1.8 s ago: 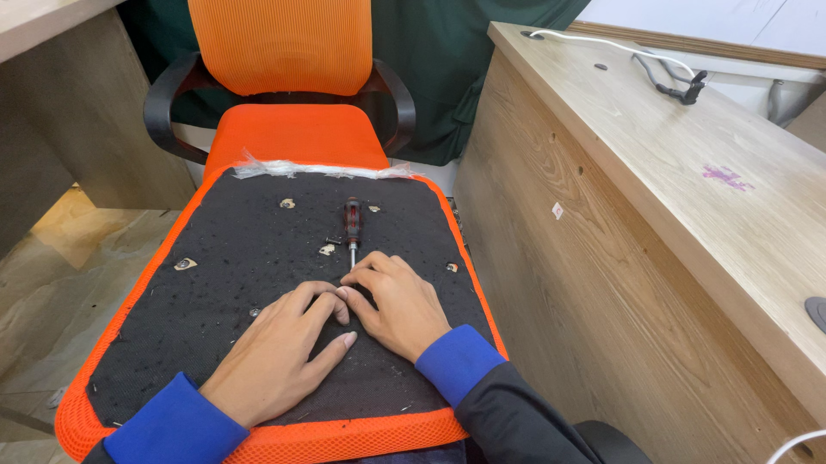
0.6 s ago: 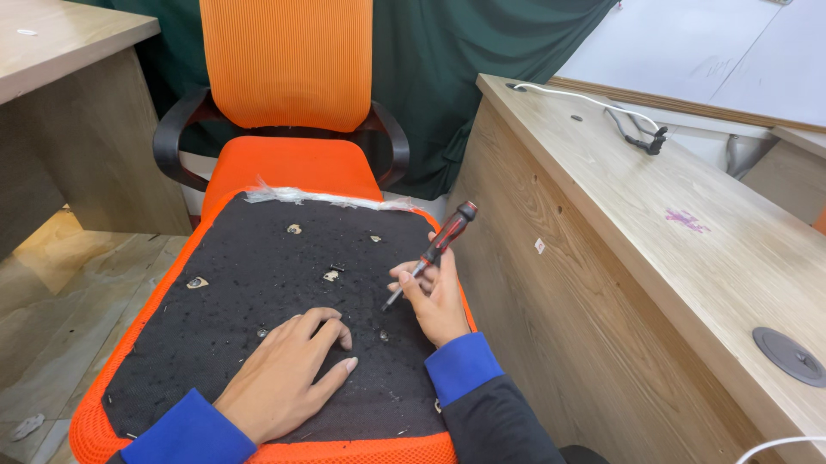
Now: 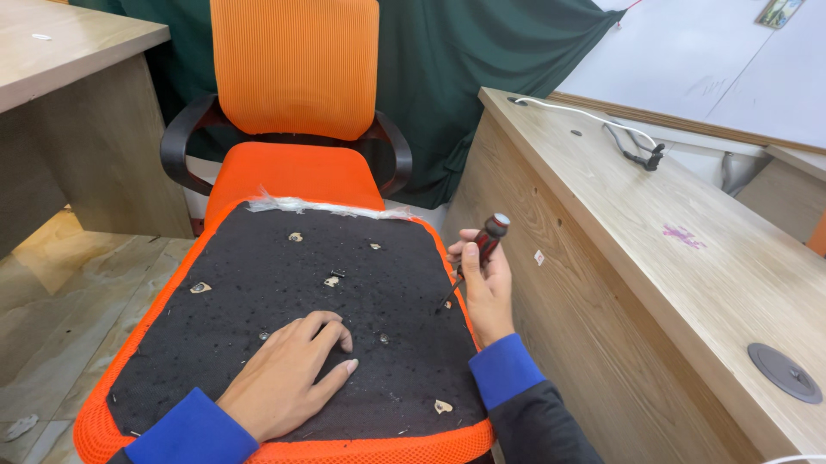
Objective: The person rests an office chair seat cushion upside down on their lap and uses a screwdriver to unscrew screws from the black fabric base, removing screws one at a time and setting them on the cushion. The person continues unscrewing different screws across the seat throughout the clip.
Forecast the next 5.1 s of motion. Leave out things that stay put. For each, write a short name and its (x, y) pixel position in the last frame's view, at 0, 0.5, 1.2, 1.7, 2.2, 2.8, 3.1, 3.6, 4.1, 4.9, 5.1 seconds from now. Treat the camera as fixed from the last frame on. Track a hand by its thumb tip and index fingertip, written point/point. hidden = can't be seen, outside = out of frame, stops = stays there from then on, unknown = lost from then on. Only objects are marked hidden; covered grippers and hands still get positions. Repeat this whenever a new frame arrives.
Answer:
red and black screwdriver: (480, 250) (499, 258) (493, 263) (489, 264) (454, 242) (479, 260) (495, 263) (480, 260) (476, 269) (478, 256) (477, 256)
right hand: (471, 246)/(464, 235) (480, 252)/(536, 214) (472, 258)/(514, 223) (468, 259)/(504, 225) (473, 225)/(440, 246) (512, 225)/(483, 231) (514, 227)/(500, 248) (508, 221)/(492, 232) (486, 239)/(469, 270) (507, 232)/(484, 232) (517, 234)/(482, 237)

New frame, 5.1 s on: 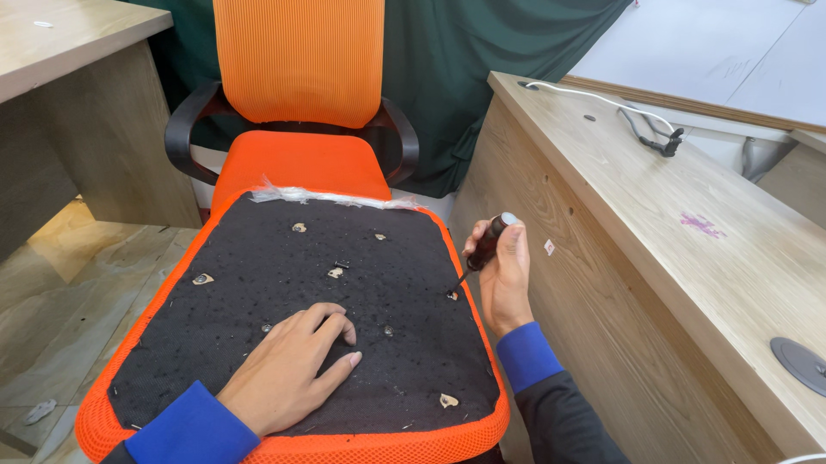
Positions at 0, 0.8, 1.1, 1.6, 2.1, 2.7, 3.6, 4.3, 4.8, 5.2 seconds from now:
red and black screwdriver: (484, 249) (486, 249) (490, 249) (491, 250) (488, 250) (486, 251) (491, 248) (486, 248) (487, 248) (461, 258)
left hand: (354, 362)/(350, 338) (355, 361)/(349, 338) (354, 363)/(348, 341) (355, 362)/(349, 339) (355, 362)/(349, 339) (362, 373)/(365, 327) stops
right hand: (526, 226)/(490, 229) (520, 231)/(491, 235) (536, 230)/(487, 236) (542, 229)/(491, 235) (538, 228)/(487, 236) (517, 230)/(487, 233) (532, 227)/(493, 233) (532, 228)/(480, 237) (533, 228)/(484, 234) (494, 235)/(455, 242)

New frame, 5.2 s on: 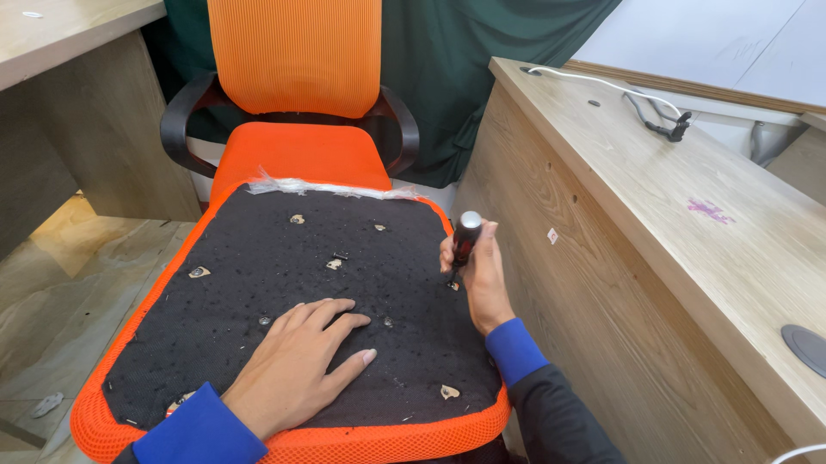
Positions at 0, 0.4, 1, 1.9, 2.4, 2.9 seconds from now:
red and black screwdriver: (462, 247) (454, 244) (489, 236) (493, 237) (484, 235) (482, 235)
right hand: (496, 224)/(456, 232) (477, 229)/(448, 236) (516, 218)/(488, 216) (540, 218)/(491, 222) (528, 214)/(479, 224) (524, 215)/(475, 224)

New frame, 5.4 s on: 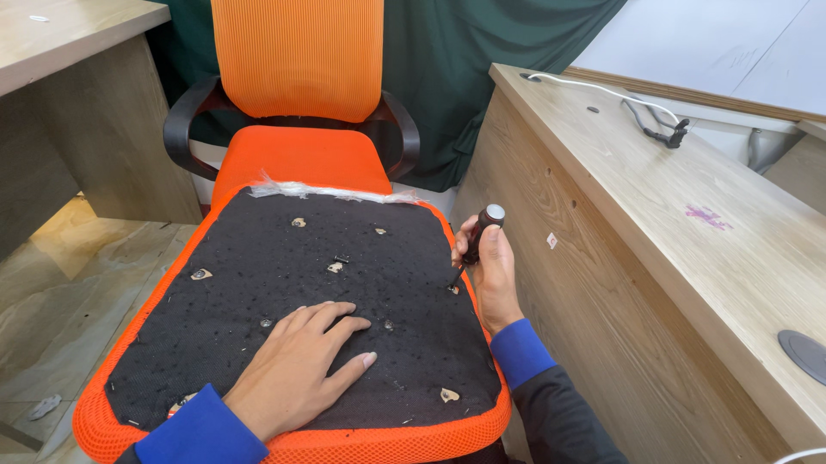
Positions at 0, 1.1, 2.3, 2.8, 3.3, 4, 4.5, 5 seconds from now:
red and black screwdriver: (478, 241) (463, 241) (496, 238) stops
right hand: (494, 226)/(467, 229) (496, 230)/(459, 226) (539, 220)/(494, 227) (549, 218)/(497, 226) (546, 218)/(496, 226) (547, 219)/(496, 224) (551, 218)/(500, 223) (535, 221)/(498, 226)

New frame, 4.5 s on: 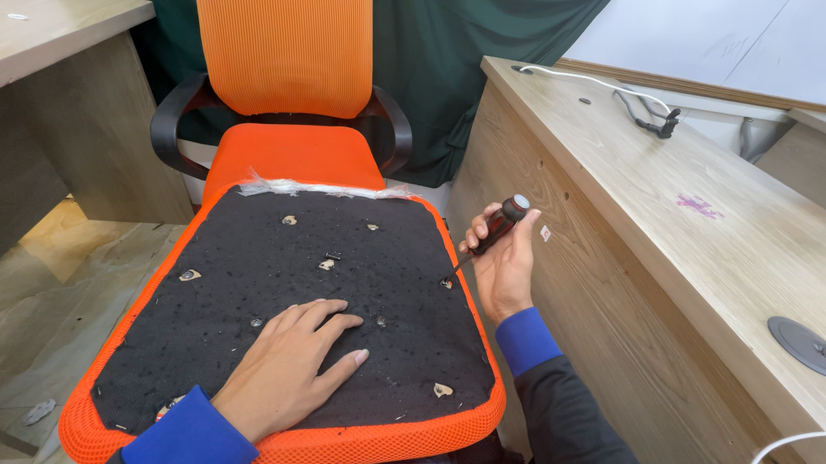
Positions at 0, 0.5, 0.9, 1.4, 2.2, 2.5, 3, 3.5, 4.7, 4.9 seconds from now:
red and black screwdriver: (492, 232) (486, 233) (493, 234) (494, 232) (497, 238) (473, 222) (486, 234) stops
right hand: (542, 211)/(492, 217) (526, 214)/(490, 220) (541, 214)/(499, 218) (544, 211)/(491, 218) (514, 211)/(505, 207) (477, 224)/(476, 195) (519, 216)/(493, 215) (537, 214)/(490, 218) (543, 209)/(488, 222) (532, 214)/(490, 219)

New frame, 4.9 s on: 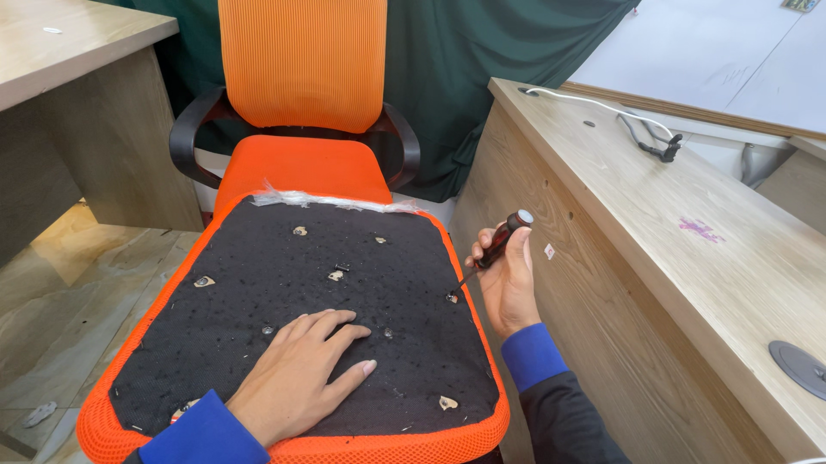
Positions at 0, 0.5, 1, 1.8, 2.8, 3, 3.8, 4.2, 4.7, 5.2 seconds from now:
right hand: (539, 230)/(498, 234) (547, 226)/(496, 235) (551, 228)/(499, 235) (549, 229)/(500, 232) (546, 227)/(492, 239) (549, 227)/(497, 236) (534, 230)/(483, 238) stops

